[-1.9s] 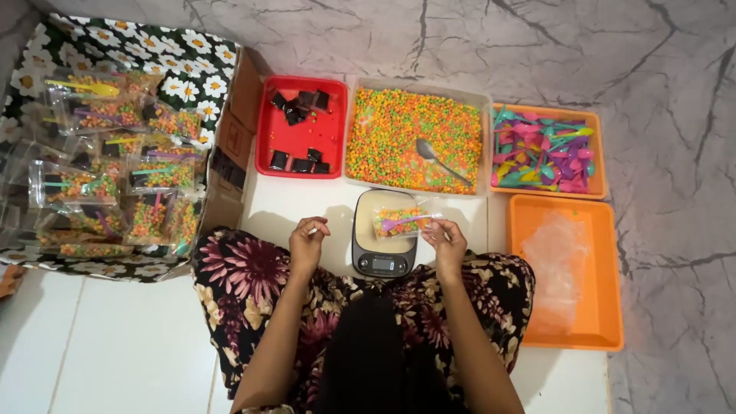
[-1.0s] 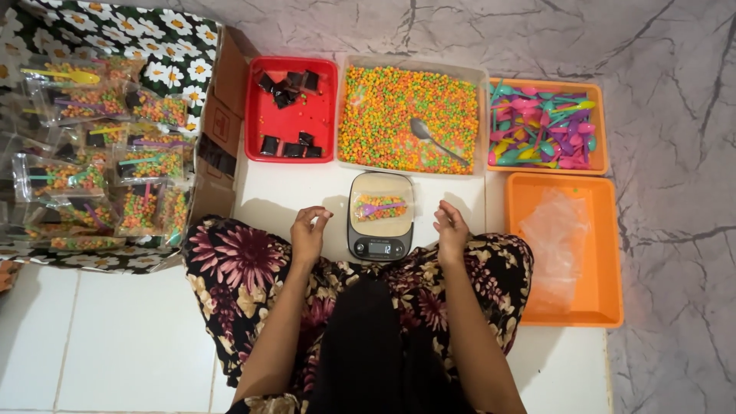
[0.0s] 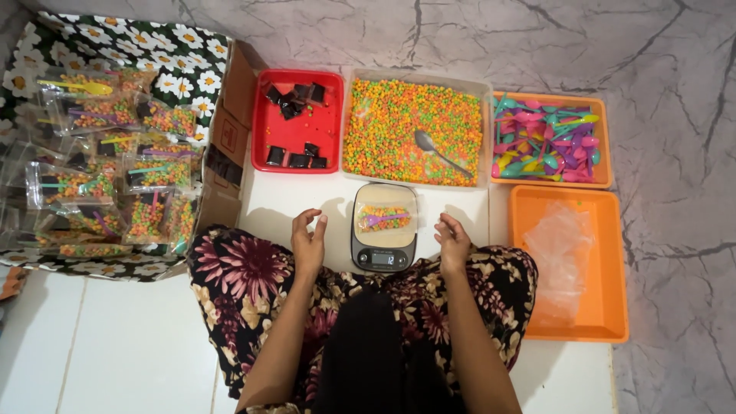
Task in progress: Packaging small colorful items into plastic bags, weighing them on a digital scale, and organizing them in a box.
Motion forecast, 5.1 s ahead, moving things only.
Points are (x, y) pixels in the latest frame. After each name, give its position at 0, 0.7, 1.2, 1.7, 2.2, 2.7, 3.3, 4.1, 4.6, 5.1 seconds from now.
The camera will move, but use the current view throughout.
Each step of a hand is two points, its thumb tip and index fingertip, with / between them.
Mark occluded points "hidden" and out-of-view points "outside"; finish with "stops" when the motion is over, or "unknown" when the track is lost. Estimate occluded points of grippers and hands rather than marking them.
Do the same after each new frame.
clear candy bag with purple spoon: (386, 219) (384, 210) (331, 152) (298, 114) (297, 122) (298, 124) (356, 160) (404, 229) (420, 238) (421, 242)
small dark chocolate sachet: hidden hidden hidden hidden hidden hidden (357, 175) (398, 228) (412, 235) (409, 234)
left hand: (324, 217)/(321, 214) (317, 207)/(313, 195) (261, 159)/(264, 150) (289, 146)/(286, 131) (295, 108)/(292, 101) (285, 127)/(286, 123) (347, 172)/(349, 165) (391, 233)/(394, 226) (404, 246)/(405, 241) (406, 250)/(400, 244)
right hand: (440, 224)/(444, 215) (420, 224)/(421, 221) (380, 193)/(381, 191) (361, 169)/(361, 164) (359, 177)/(362, 180) (354, 176)/(355, 173) (377, 201)/(378, 191) (400, 242)/(407, 237) (412, 248)/(417, 244) (417, 252)/(421, 247)

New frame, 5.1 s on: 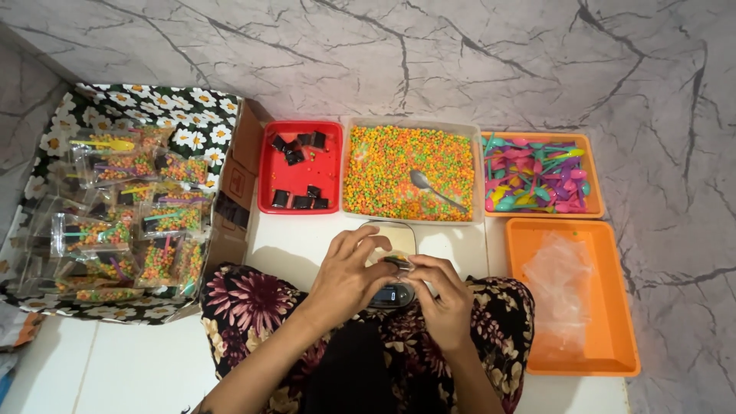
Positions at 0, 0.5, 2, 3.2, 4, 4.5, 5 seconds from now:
clear candy bag with purple spoon: (398, 266) (400, 279) (403, 295) (402, 283) (193, 238) (140, 270) (140, 266)
left hand: (395, 278)/(389, 273) (399, 287)/(396, 282) (411, 286)/(409, 281) (401, 279)/(397, 268) (143, 249)/(132, 250) (96, 272)/(88, 271) (136, 257)/(125, 251)
right hand: (406, 280)/(408, 275) (403, 286)/(399, 280) (426, 285)/(427, 273) (408, 278)/(412, 256) unknown

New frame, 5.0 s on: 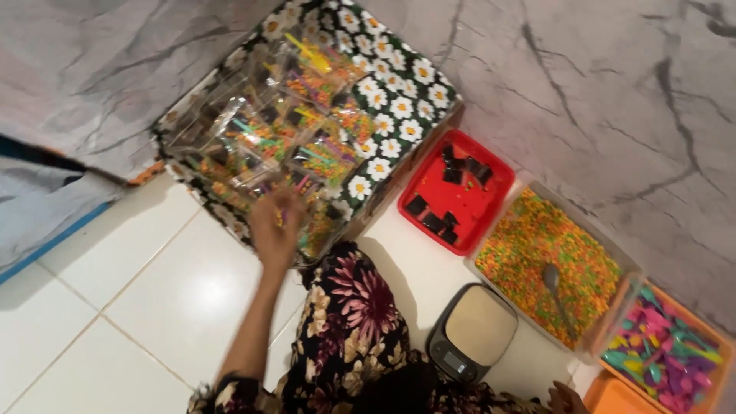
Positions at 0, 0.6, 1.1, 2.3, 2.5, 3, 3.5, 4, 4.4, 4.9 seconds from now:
left hand: (298, 207)/(293, 195) (428, 292)/(431, 267) (436, 284)/(424, 291) (442, 309)/(447, 289) (491, 357)/(509, 339) outside outside/(572, 400) outside outside/(549, 407) outside
right hand: (553, 390)/(555, 381) outside outside outside outside outside/(577, 405) outside outside outside outside

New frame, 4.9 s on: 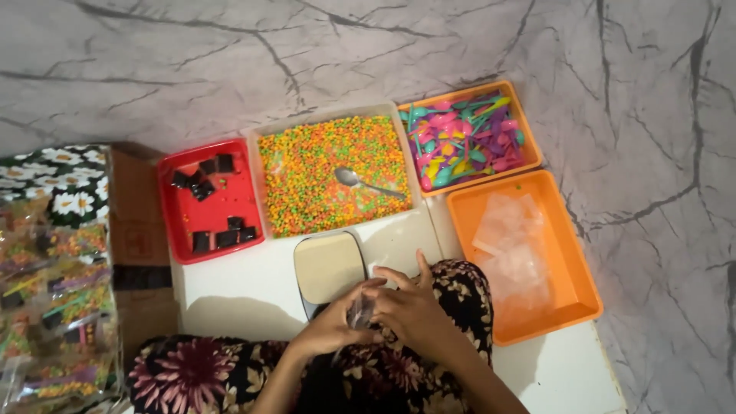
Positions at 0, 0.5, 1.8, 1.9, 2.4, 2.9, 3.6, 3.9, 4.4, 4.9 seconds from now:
clear plastic zip bag: (360, 313) (387, 272) (385, 224) (386, 226) (370, 281) (349, 327) (328, 296) (291, 276) (264, 266) (251, 278)
small pink plastic spoon: hidden hidden hidden hidden (413, 259) (340, 334) (304, 291) (292, 277) (263, 267) (253, 277)
left hand: (375, 340)/(383, 285) (392, 295)/(405, 262) (405, 245)/(389, 202) (407, 248)/(393, 206) (388, 313)/(383, 263) (366, 346)/(365, 295) (345, 323)/(332, 264) (317, 294)/(298, 253) (296, 277)/(268, 240) (288, 290)/(250, 254)
right hand: (374, 316)/(378, 316) (411, 277)/(414, 282) (444, 168)/(442, 167) (452, 159)/(451, 154) (444, 258)/(438, 247) (349, 325)/(338, 329) (345, 280)/(334, 277) (388, 199)/(381, 191) (391, 197)/(384, 192) (370, 194)/(388, 194)

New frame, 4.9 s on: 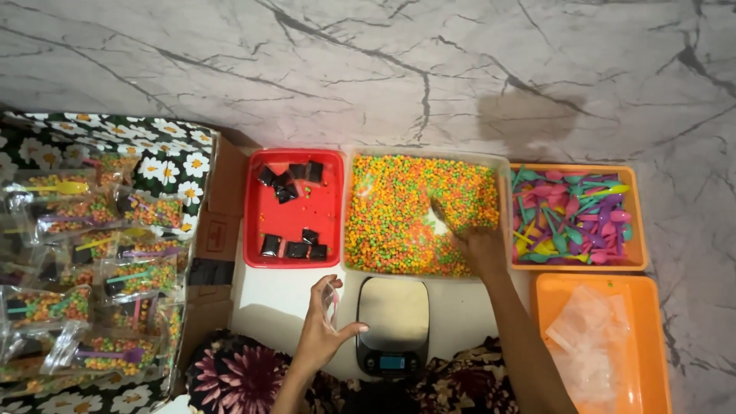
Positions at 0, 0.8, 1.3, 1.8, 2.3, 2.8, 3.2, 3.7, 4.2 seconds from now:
clear plastic zip bag: (331, 304) (339, 312) (360, 275) (413, 230) (425, 231) (346, 255) (368, 255) (417, 222) (372, 232)
small pink plastic spoon: (333, 304) (340, 310) (361, 279) hidden hidden hidden hidden hidden hidden
metal spoon: (446, 221) (422, 188) (421, 228) (453, 213) (439, 231) (441, 235) (429, 237) (457, 214) (477, 233)
left hand: (368, 329)/(333, 277) (371, 335)/(343, 283) (391, 298)/(359, 248) (430, 252)/(401, 205) (435, 249)/(423, 204) (384, 276)/(344, 226) (401, 281)/(369, 227) (433, 248)/(414, 194) (403, 245)/(372, 205)
right hand: (453, 238)/(469, 241) (429, 191)/(435, 181) (443, 219)/(450, 201) (499, 192)/(517, 166) (459, 229)/(436, 207) (468, 240)/(472, 219) (458, 230)/(474, 210) (486, 202)/(490, 171) (509, 239)/(518, 218)

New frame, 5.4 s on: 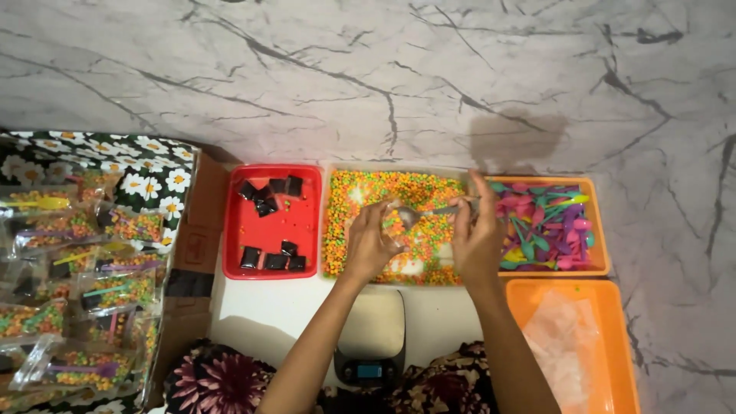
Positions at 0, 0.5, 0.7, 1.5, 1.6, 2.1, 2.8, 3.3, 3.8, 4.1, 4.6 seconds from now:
clear plastic zip bag: (394, 227) (378, 259) (362, 268) (332, 264) (338, 259) (387, 238) (387, 274) (371, 351) (378, 335) (383, 330) (373, 335)
small pink plastic spoon: hidden hidden (375, 278) hidden hidden hidden (393, 287) (379, 366) (380, 344) (384, 335) (371, 341)
metal spoon: (428, 213) (452, 239) (446, 255) (415, 252) (421, 247) (429, 221) (432, 249) (420, 255) stops
left hand: (412, 251)/(391, 202) (367, 239)/(375, 210) (337, 244)/(366, 230) (328, 265)/(335, 223) (358, 277)/(351, 227) (409, 257)/(388, 205) (382, 267)/(382, 249) (343, 303)/(375, 279) (285, 326)/(281, 309) (298, 337)/(299, 344) (301, 342)/(288, 322)
right hand: (465, 204)/(475, 173) (474, 246)/(498, 231) (462, 257)/(480, 245) (438, 250)/(439, 240) (453, 245)/(453, 235) (464, 213)/(465, 195) (456, 267)/(485, 250) (392, 313)/(395, 283) (423, 315)/(423, 306) (424, 322)/(425, 314) (457, 317)/(460, 303)

